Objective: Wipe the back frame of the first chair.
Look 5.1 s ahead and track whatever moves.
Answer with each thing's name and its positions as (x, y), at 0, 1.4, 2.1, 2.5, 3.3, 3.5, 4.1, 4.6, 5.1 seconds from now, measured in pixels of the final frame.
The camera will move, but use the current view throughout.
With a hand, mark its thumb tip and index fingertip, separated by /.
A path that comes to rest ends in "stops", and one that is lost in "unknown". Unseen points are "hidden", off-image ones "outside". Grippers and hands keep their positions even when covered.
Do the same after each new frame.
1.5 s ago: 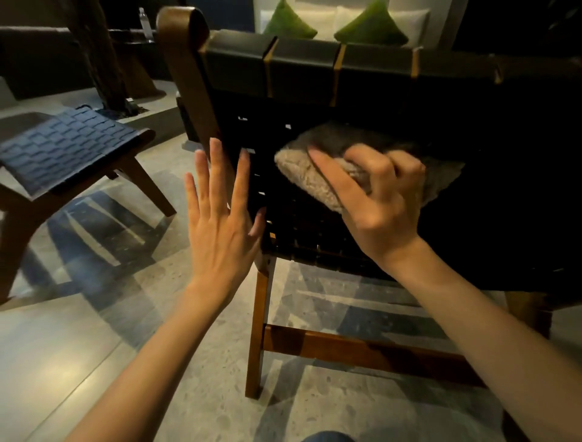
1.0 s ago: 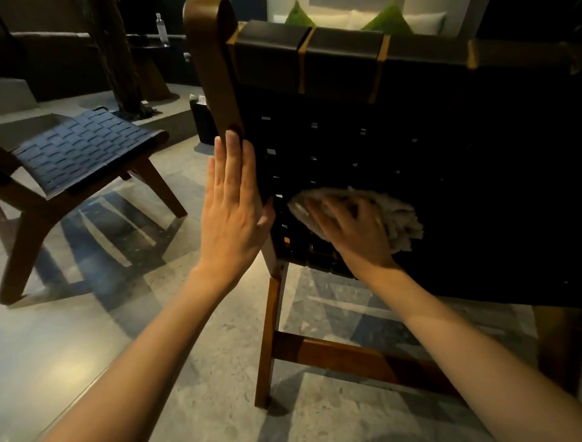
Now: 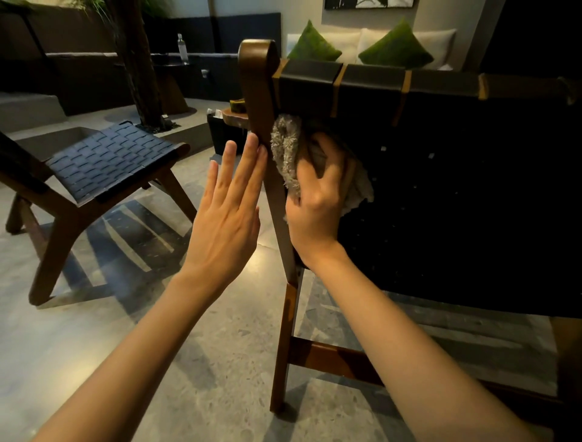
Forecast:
beige fluffy cleaning cloth: (314, 164) (376, 277) (534, 315) (508, 331) (457, 361) (453, 383) (432, 413) (374, 400) (346, 366)
left hand: (252, 202)/(254, 143) (300, 277)/(306, 240) (433, 330)/(439, 285) (472, 330)/(486, 294) (455, 353)/(462, 348) (452, 374)/(447, 369) (420, 390)/(428, 391) (361, 359)/(359, 361) (316, 346)/(320, 329)
right hand: (299, 169)/(299, 154) (362, 292)/(350, 284) (510, 319)/(472, 294) unknown

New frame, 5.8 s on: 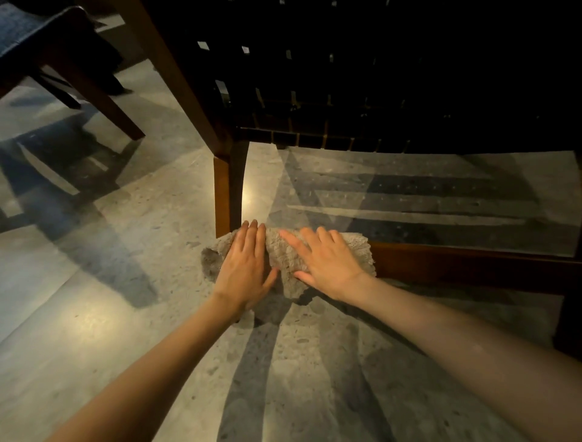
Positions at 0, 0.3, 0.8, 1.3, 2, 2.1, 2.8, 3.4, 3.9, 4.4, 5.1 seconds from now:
beige fluffy cleaning cloth: (286, 258) (335, 260) (502, 274) (362, 261) (318, 256) (349, 258) (499, 274) (479, 310) (482, 299) (451, 294) (274, 277)
left hand: (283, 261)/(263, 221) (335, 259)/(320, 230) (502, 264)/(497, 235) (366, 267)/(345, 237) (320, 256)/(301, 234) (349, 259)/(331, 235) (485, 265)/(489, 241) (478, 322)/(468, 294) (464, 298)/(443, 289) (421, 291)/(415, 282) (248, 270)/(246, 265)
right hand: (290, 271)/(281, 223) (340, 268)/(342, 228) (509, 276)/(511, 243) (367, 268)/(368, 232) (322, 261)/(322, 226) (352, 263)/(351, 228) (526, 276)/(520, 242) (526, 332)/(528, 307) (524, 297)/(520, 291) (498, 296)/(503, 290) (311, 283)/(309, 280)

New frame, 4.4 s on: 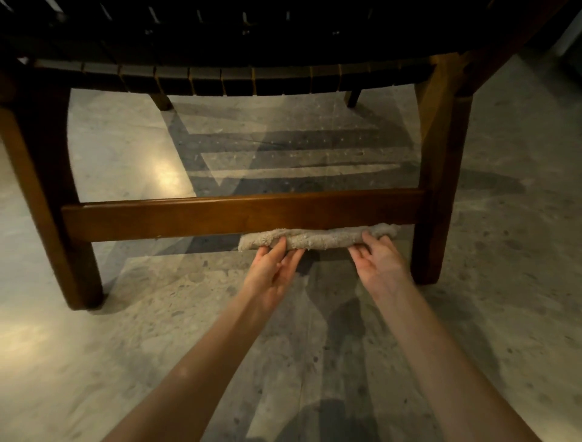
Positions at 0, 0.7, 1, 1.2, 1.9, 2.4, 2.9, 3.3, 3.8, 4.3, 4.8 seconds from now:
beige fluffy cleaning cloth: (318, 239) (117, 249) (84, 230) (38, 209) outside hidden hidden hidden hidden hidden outside
left hand: (286, 240)/(282, 232) (73, 246)/(80, 240) (10, 218)/(9, 222) outside outside unknown
right hand: (357, 234)/(368, 229) (163, 250)/(170, 247) (128, 204)/(164, 179) (83, 158)/(87, 142) outside outside unknown

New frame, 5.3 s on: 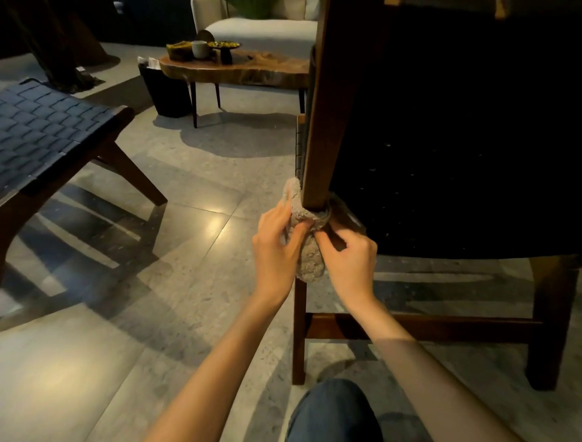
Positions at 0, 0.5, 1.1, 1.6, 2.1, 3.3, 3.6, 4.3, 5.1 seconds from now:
beige fluffy cleaning cloth: (311, 228) (310, 267) (303, 295) (306, 294) (304, 291) (303, 360) (277, 336) (141, 224) outside
left hand: (305, 220)/(303, 200) (302, 255)/(308, 250) (298, 269)/(303, 274) (298, 278)/(304, 276) (298, 273)/(302, 271) (294, 365)/(292, 371) (263, 326)/(260, 319) (122, 206)/(112, 203) outside
right hand: (320, 229)/(321, 229) (314, 255)/(311, 247) (305, 277)/(300, 277) (307, 274)/(300, 273) (307, 271)/(299, 272) (301, 362)/(301, 355) (271, 328)/(275, 306) (160, 208)/(160, 198) outside

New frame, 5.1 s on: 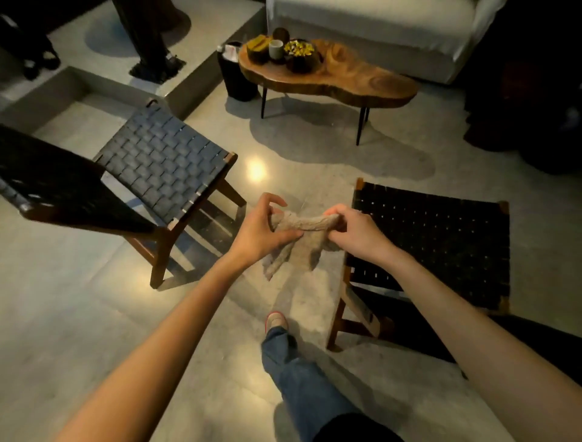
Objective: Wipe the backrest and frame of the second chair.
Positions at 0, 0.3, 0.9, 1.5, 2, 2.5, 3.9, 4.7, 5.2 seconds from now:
beige fluffy cleaning cloth: (302, 237) (299, 183) (359, 159) (361, 231) (334, 275) (383, 325) (355, 296) (343, 278) (342, 283)
left hand: (301, 231)/(288, 206) (291, 176)/(292, 168) (361, 137)/(360, 141) (364, 218)/(378, 232) (373, 254)/(384, 270) (386, 296)/(409, 316) (363, 291)/(374, 295) (354, 279)/(363, 284) (356, 280)/(363, 284)
right hand: (323, 232)/(320, 220) (321, 183)/(324, 184) (372, 174)/(376, 178) (386, 235)/(383, 242) (349, 297)/(345, 300) (396, 318)/(398, 330) (357, 297)/(360, 302) (345, 282)/(343, 296) (345, 289)/(347, 307)

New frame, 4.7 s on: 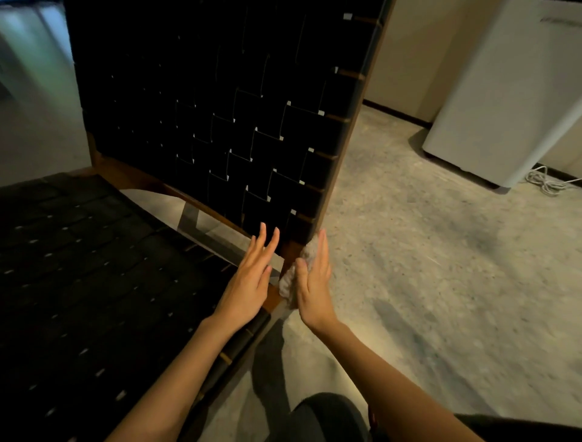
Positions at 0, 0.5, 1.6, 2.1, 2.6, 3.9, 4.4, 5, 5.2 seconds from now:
beige fluffy cleaning cloth: (296, 273) (305, 265) (300, 298) (345, 287) (338, 297) (315, 273) (316, 270) (313, 284) (314, 287)
left hand: (272, 264)/(273, 225) (268, 266)/(273, 225) (266, 272)/(271, 230) (303, 266)/(296, 247) (333, 294)/(312, 290) (315, 279)/(307, 276) (318, 281)/(309, 280) (299, 294)/(291, 299) (296, 296)/(288, 303)
right hand: (300, 256)/(320, 229) (315, 230)/(324, 207) (292, 295)/(298, 281) (334, 274)/(340, 249) (335, 280)/(339, 278) (321, 270)/(309, 254) (323, 269)/(312, 255) (320, 283)/(315, 274) (319, 288)/(313, 279)

